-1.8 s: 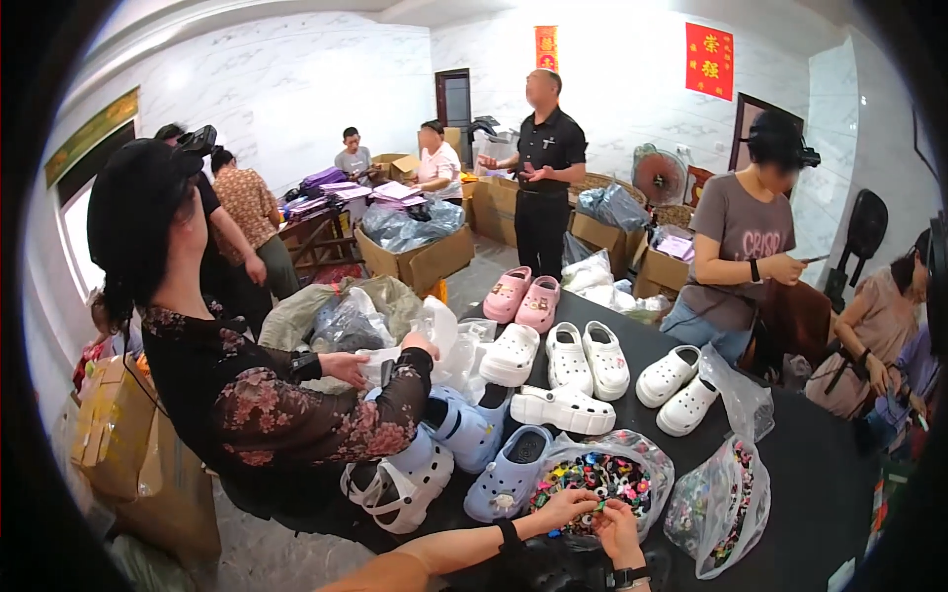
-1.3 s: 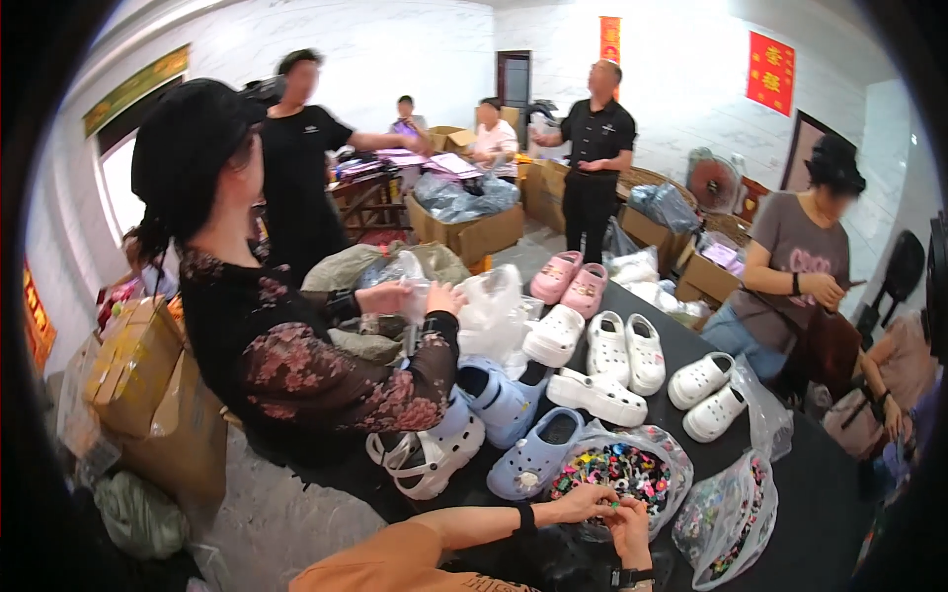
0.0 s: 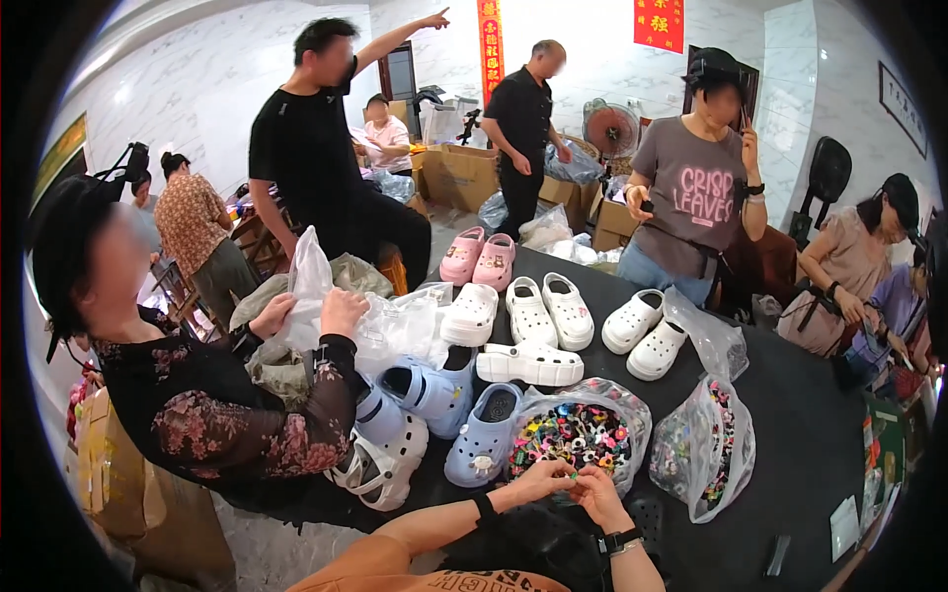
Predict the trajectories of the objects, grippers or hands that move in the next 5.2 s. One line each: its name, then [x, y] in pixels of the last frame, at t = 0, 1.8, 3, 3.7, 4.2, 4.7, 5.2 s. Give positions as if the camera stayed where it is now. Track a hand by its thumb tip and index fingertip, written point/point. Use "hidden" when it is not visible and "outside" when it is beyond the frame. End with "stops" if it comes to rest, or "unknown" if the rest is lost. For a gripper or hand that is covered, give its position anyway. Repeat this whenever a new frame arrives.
left hand: [574, 481]/[574, 477] [577, 480]/[579, 478] [537, 495]/[539, 486] [526, 454]/[530, 448] [543, 451]/[546, 449] [591, 466]/[605, 456] [558, 444]/[566, 441]
right hand: [583, 475]/[583, 473] [598, 484]/[596, 480] [613, 460]/[635, 459] [627, 460]/[630, 468] [642, 445]/[634, 446] [649, 459]/[644, 459] [603, 460]/[602, 452]

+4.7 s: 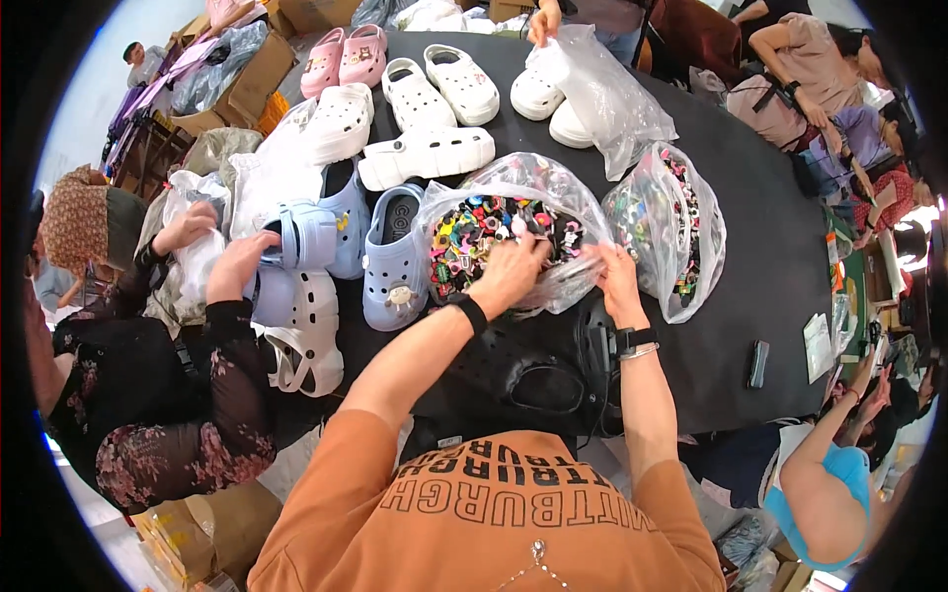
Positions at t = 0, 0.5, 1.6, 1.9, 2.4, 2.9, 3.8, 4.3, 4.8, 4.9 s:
left hand: [534, 263]/[549, 247] [486, 243]/[496, 237] [483, 263]/[493, 243] [494, 261]/[503, 244] [500, 260]/[503, 249] [518, 228]/[517, 220] [516, 180]/[516, 181] [500, 185]/[503, 172] stops
right hand: [604, 247]/[598, 245] [547, 253]/[544, 243] [534, 227]/[536, 216] [554, 228]/[549, 220] [576, 225]/[583, 214] [583, 208]/[579, 203] [521, 232]/[513, 210] [552, 185]/[570, 172] [548, 180]/[561, 172] [545, 184]/[560, 175]

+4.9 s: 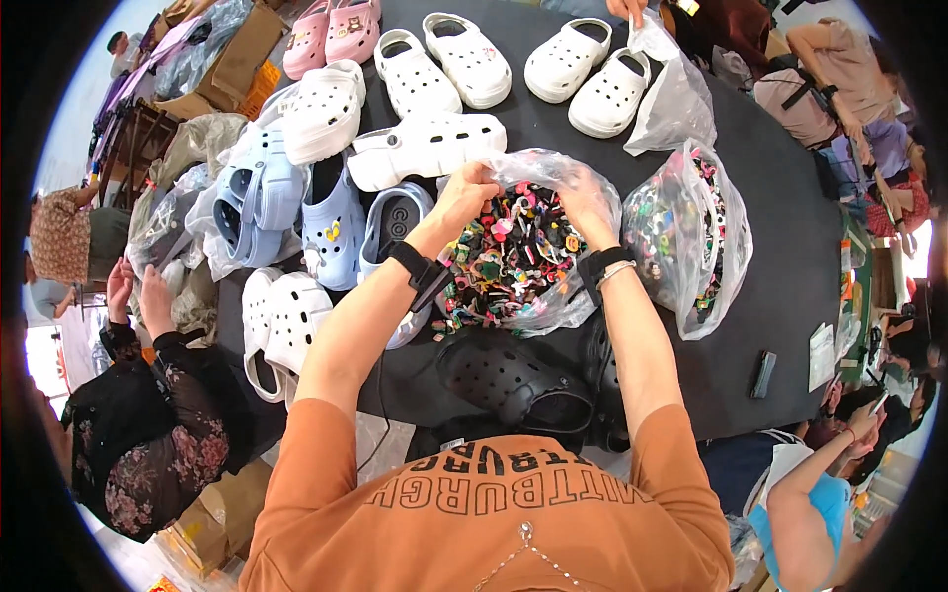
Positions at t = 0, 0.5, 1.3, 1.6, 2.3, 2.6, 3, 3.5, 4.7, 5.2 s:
yellow and black shoe charm: hidden hidden hidden hidden hidden hidden [561, 257] [567, 268] [556, 291] [545, 264]
small white and dark shoe charm: hidden hidden hidden hidden hidden hidden [525, 258] [518, 273] [527, 288] [516, 281]
left hand: [501, 188]/[506, 175] [502, 191]/[507, 174] [506, 231]/[512, 215] [503, 237]/[506, 221] [511, 237]/[519, 222] [525, 255]/[532, 239] [523, 270]/[531, 253] [513, 283]/[521, 255] [518, 294]/[525, 273] [512, 289]/[522, 267]
right hand: [559, 181]/[576, 169] [562, 199]/[537, 194] [555, 233]/[556, 218] [561, 223]/[557, 227] [570, 228]/[561, 226] [566, 253]/[562, 243] [569, 261]/[569, 248] [575, 277]/[576, 243] [555, 294]/[553, 281] [551, 268]/[546, 254]

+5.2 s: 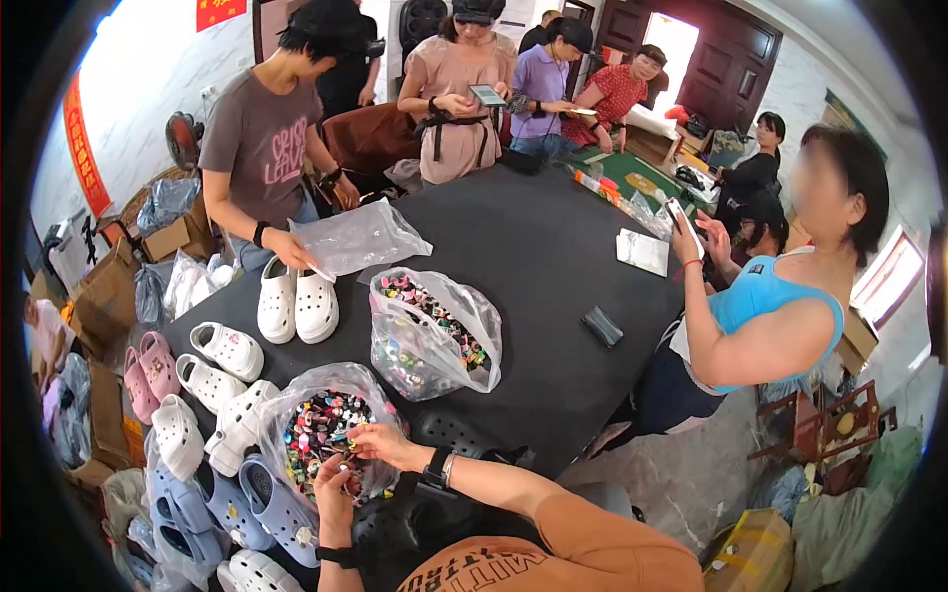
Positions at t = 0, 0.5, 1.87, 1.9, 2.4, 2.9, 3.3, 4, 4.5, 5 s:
yellow and black shoe charm: [351, 441] [338, 433] [335, 428] [335, 428] [335, 425] [335, 423] [335, 422] [348, 430] stops
small white and dark shoe charm: [344, 465] [325, 456] hidden hidden hidden hidden hidden hidden hidden hidden
left hand: [345, 471]/[340, 455] [328, 460]/[322, 446] [324, 453]/[320, 439] [325, 453]/[321, 440] [326, 455]/[324, 444] [320, 457]/[320, 446] [319, 457]/[319, 449] [353, 472]/[352, 464] stops
right hand: [355, 441]/[347, 435] [339, 435]/[337, 428] [337, 428]/[338, 423] [337, 428]/[339, 423] [337, 431]/[340, 424] [336, 427]/[340, 423] [332, 426]/[335, 423] [346, 432]/[345, 424] stops

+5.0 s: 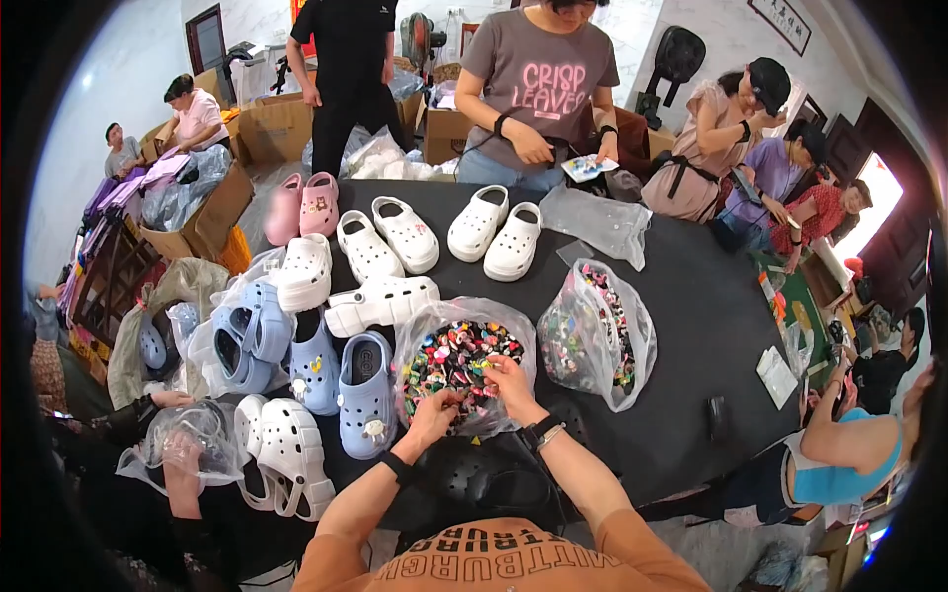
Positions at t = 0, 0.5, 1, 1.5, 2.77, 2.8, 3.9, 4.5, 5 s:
left hand: [456, 409]/[460, 399] [456, 409]/[460, 400] [457, 409]/[461, 401] [457, 403]/[461, 396] [440, 388]/[450, 375] [441, 390]/[451, 377] [448, 381]/[452, 368] [450, 386]/[444, 379] [442, 383]/[445, 378]

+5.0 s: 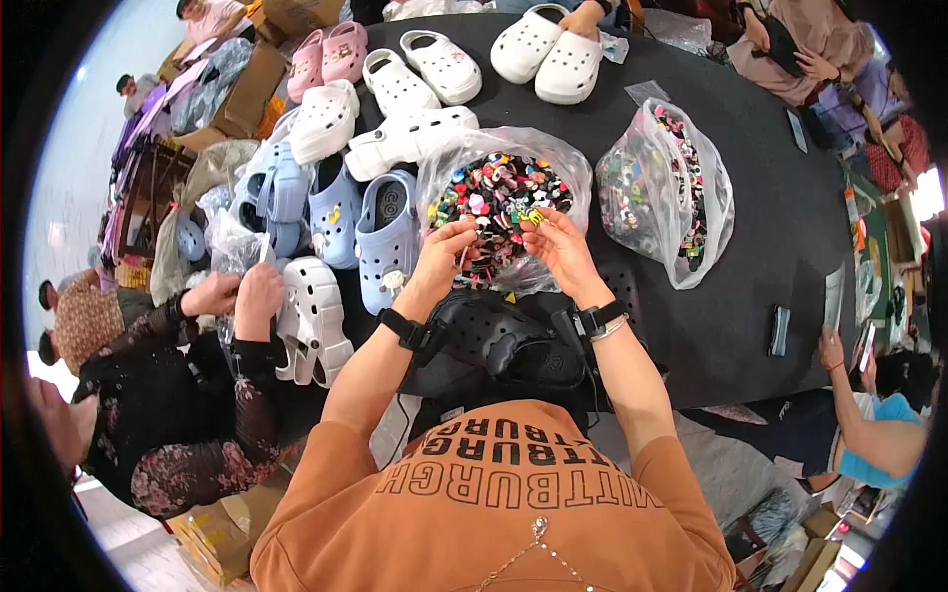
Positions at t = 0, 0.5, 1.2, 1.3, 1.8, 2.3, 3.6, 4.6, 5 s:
yellow and black shoe charm: [530, 218] [534, 233] [548, 228] hidden hidden hidden hidden hidden hidden
small white and dark shoe charm: [468, 222] [485, 240] hidden hidden hidden hidden hidden hidden hidden
left hand: [472, 231]/[478, 225] [478, 247]/[488, 231] [474, 245]/[478, 234] [471, 245]/[474, 234] [471, 198]/[475, 188] [459, 189]/[461, 178] [493, 207]/[490, 202] [516, 232]/[516, 234] [519, 241]/[517, 241]
right hand: [544, 221]/[537, 211] [546, 237]/[538, 226] [554, 239]/[551, 227] [553, 238]/[550, 226] [548, 236]/[543, 225] [546, 236]/[541, 227] [540, 224]/[540, 207] [529, 226]/[524, 222] [532, 232]/[529, 227]

